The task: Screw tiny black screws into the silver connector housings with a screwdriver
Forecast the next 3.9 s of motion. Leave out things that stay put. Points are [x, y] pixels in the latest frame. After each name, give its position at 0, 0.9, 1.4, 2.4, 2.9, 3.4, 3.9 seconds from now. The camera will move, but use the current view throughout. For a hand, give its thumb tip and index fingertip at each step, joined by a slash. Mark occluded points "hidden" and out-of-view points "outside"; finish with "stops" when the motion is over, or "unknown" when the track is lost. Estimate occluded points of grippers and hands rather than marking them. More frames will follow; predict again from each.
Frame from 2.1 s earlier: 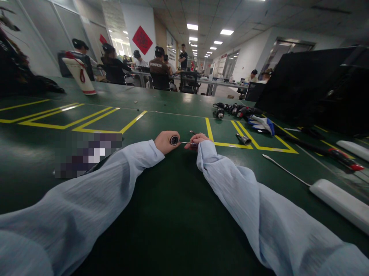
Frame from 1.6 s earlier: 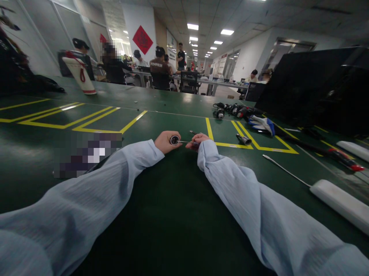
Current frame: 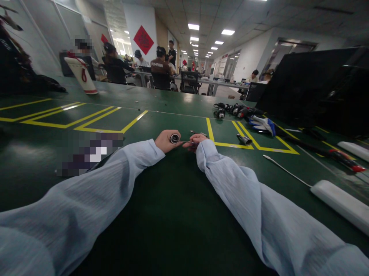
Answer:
silver connector housing: [175, 138] [174, 139] [174, 138] [171, 135] [171, 135] [169, 132] [169, 132]
left hand: [183, 143]/[178, 142] [181, 142]/[178, 142] [183, 143]/[179, 142] [182, 140]/[176, 138] [179, 137]/[175, 137] stops
right hand: [191, 141]/[192, 139] [192, 141]/[193, 138] [191, 140]/[192, 138] [189, 140]/[189, 137] [188, 139]/[188, 138] [184, 140]/[181, 141] [181, 144]/[177, 146]

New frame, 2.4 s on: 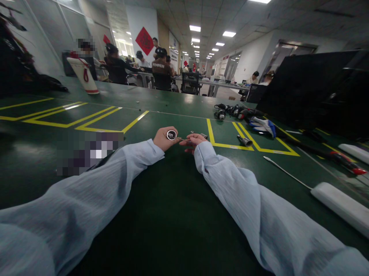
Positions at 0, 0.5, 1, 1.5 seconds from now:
right hand: [189, 140]/[189, 137] [188, 139]/[189, 138] [184, 140]/[181, 141] [181, 144]/[177, 146]

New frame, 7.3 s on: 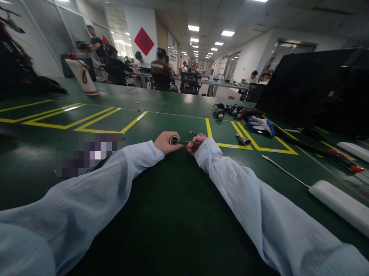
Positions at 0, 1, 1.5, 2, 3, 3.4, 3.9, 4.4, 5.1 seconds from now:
purple-handled screwdriver: [194, 145] [230, 143] [222, 147] [241, 144] hidden hidden hidden [201, 158] [205, 166]
silver connector housing: [174, 140] hidden hidden hidden hidden [221, 148] [219, 151] [212, 156] [212, 156]
silver connector housing: [201, 135] [201, 135] [201, 135] [201, 135] [201, 135] [198, 145] [194, 163] [188, 191] hidden
left hand: [184, 147]/[178, 144] [210, 212]/[205, 210] [249, 239]/[243, 225] [247, 183]/[243, 177] [222, 144]/[219, 144] [208, 142]/[209, 139] [201, 164]/[205, 161] [182, 197]/[199, 185] [183, 197]/[193, 196]
right hand: [192, 140]/[195, 139] [232, 135]/[235, 141] [220, 138]/[220, 139] [239, 136]/[240, 136] [220, 143]/[218, 141] [216, 148]/[215, 145] [218, 148]/[215, 145] [198, 164]/[193, 161] [199, 169]/[195, 163]

